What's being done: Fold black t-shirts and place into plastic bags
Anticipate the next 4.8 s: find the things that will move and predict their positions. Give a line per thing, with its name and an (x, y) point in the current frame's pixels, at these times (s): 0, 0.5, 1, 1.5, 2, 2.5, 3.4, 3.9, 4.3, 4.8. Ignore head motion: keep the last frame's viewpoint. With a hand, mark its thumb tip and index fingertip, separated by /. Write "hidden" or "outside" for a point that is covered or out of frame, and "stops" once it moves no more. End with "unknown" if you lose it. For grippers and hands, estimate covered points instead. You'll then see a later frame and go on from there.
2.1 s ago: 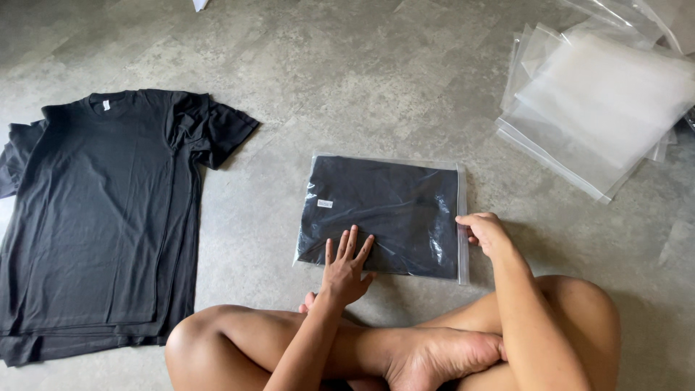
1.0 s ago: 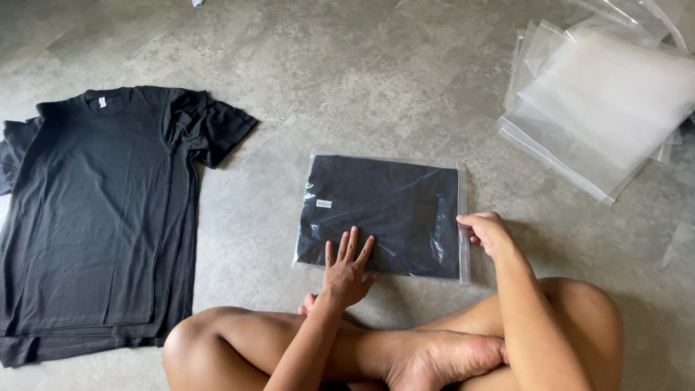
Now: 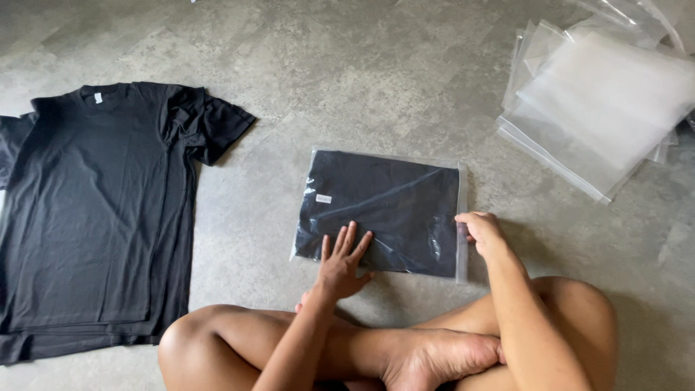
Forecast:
black t-shirt in clear plastic bag: (379, 214) (368, 193) (371, 194) (371, 194) (370, 195) (369, 194) (371, 195) (370, 199) (366, 200) (365, 216)
left hand: (372, 278)/(371, 233) (420, 290)/(420, 267) (424, 267)/(418, 276) (421, 267)/(414, 276) (417, 266)/(411, 274) (420, 268)/(411, 278) (418, 270)/(410, 282) (422, 280)/(408, 289) (401, 287)/(390, 296) (380, 309)/(379, 307)
right hand: (454, 217)/(458, 220) (431, 223)/(435, 224) (437, 215)/(443, 224) (439, 215)/(446, 220) (421, 247)/(425, 251) (425, 249)/(429, 252) (428, 246)/(433, 245) (438, 229)/(446, 232) (444, 221)/(453, 227) (468, 209)/(470, 207)

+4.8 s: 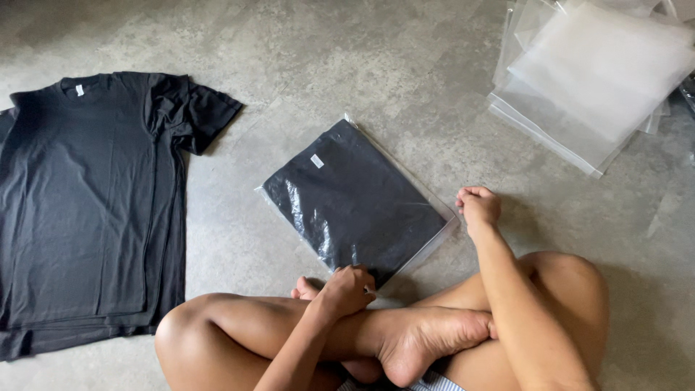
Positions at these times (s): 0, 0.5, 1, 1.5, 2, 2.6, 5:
black t-shirt in clear plastic bag: (355, 203) (349, 206) (361, 186) (375, 196) (420, 180) outside outside
left hand: (373, 295)/(372, 293) (359, 273)/(319, 255) (368, 235)/(362, 239) (301, 199)/(274, 193) (341, 174)/(342, 169) (681, 152)/(690, 138) (429, 245)/(424, 214)
right hand: (460, 192)/(461, 190) (431, 226)/(444, 229) (444, 191)/(444, 198) (463, 179)/(463, 180) (531, 158)/(525, 163) outside (541, 252)/(572, 237)

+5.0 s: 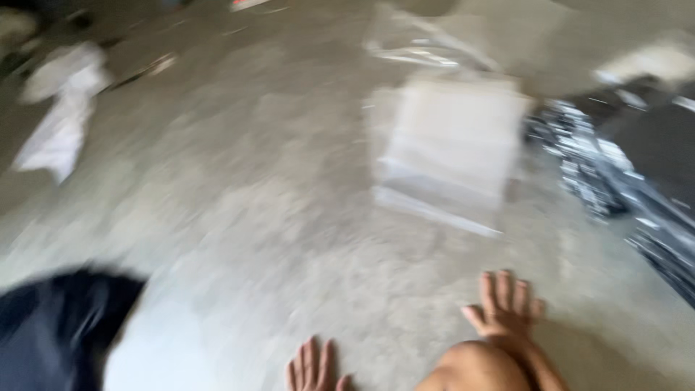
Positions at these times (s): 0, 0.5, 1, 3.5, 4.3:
black t-shirt: (54, 337) (54, 337) outside (287, 206) (253, 178)
left hand: (349, 373)/(328, 341) outside outside outside (221, 376)/(195, 359)

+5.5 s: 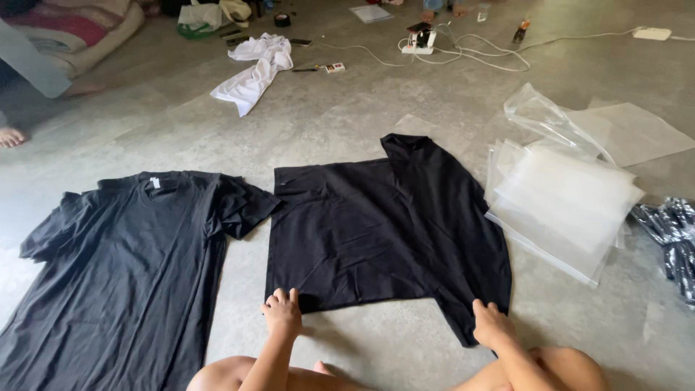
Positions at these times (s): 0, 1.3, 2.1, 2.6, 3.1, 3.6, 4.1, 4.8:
black t-shirt: (389, 231) (387, 242) (381, 252) (372, 215) (377, 217) (379, 220) (380, 240) (380, 245)
left hand: (297, 319)/(291, 297) (288, 318)/(291, 318) (269, 330)/(271, 325) (259, 244)/(245, 237) (264, 268)/(241, 268) (255, 272)/(249, 275) (253, 299)/(250, 302) (247, 301)/(246, 307)
right hand: (483, 326)/(478, 314) (487, 338)/(479, 330) (495, 338)/(486, 330) (460, 218)/(464, 192) (490, 256)/(504, 251) (508, 251)/(512, 253) (519, 266)/(530, 272) (515, 277)/(520, 278)

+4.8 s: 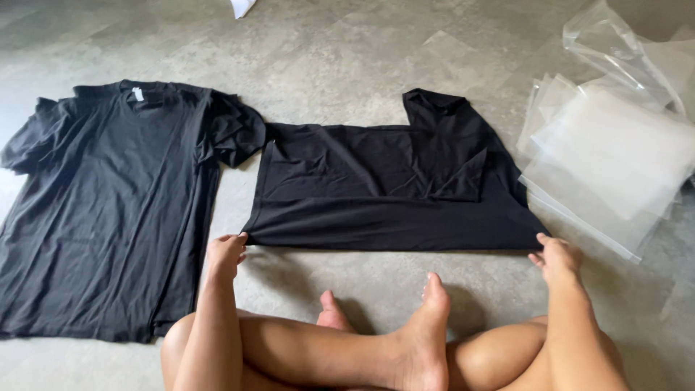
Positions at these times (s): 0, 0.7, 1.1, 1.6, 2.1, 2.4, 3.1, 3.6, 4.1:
black t-shirt: (393, 187) (393, 190) (393, 194) (394, 197) (396, 199) stops
left hand: (245, 234)/(244, 239) (254, 237)/(250, 254) (255, 248)/(237, 256) (328, 237)/(318, 212) (309, 229)/(290, 206) (323, 231)/(313, 197) (298, 236)/(297, 210) (370, 245)/(378, 216) (406, 262)/(412, 234)
right hand: (537, 234)/(541, 236) (529, 241)/(533, 250) (532, 252)/(535, 260) (423, 248)/(421, 226) (443, 240)/(446, 220) (445, 234)/(454, 219) (447, 233)/(463, 217) (426, 237)/(446, 208) (464, 215)/(472, 184)

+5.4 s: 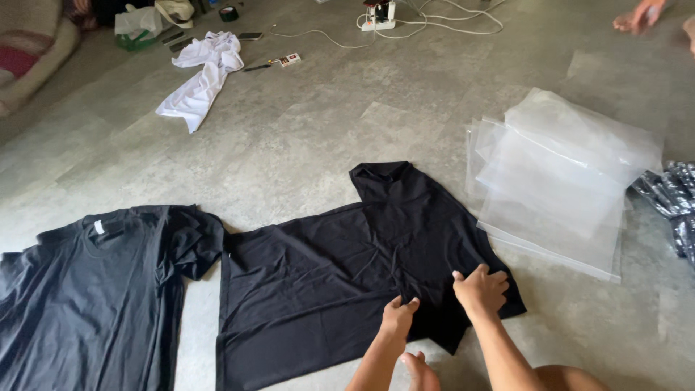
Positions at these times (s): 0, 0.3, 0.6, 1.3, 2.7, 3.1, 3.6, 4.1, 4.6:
left hand: (418, 298)/(399, 298) (414, 299)/(416, 294) (411, 305)/(412, 302) (408, 305)/(395, 288) (289, 338)/(270, 316) (256, 347)/(230, 332) (367, 317)/(362, 312) (397, 282)/(396, 279) (425, 311)/(414, 278)
right hand: (457, 272)/(480, 274) (453, 276)/(474, 271) (459, 271)/(477, 258) (471, 273)/(477, 258) (496, 282)/(525, 268) (513, 277)/(521, 274) (466, 265)/(476, 261) (468, 252)/(466, 246) (415, 287)/(420, 262)

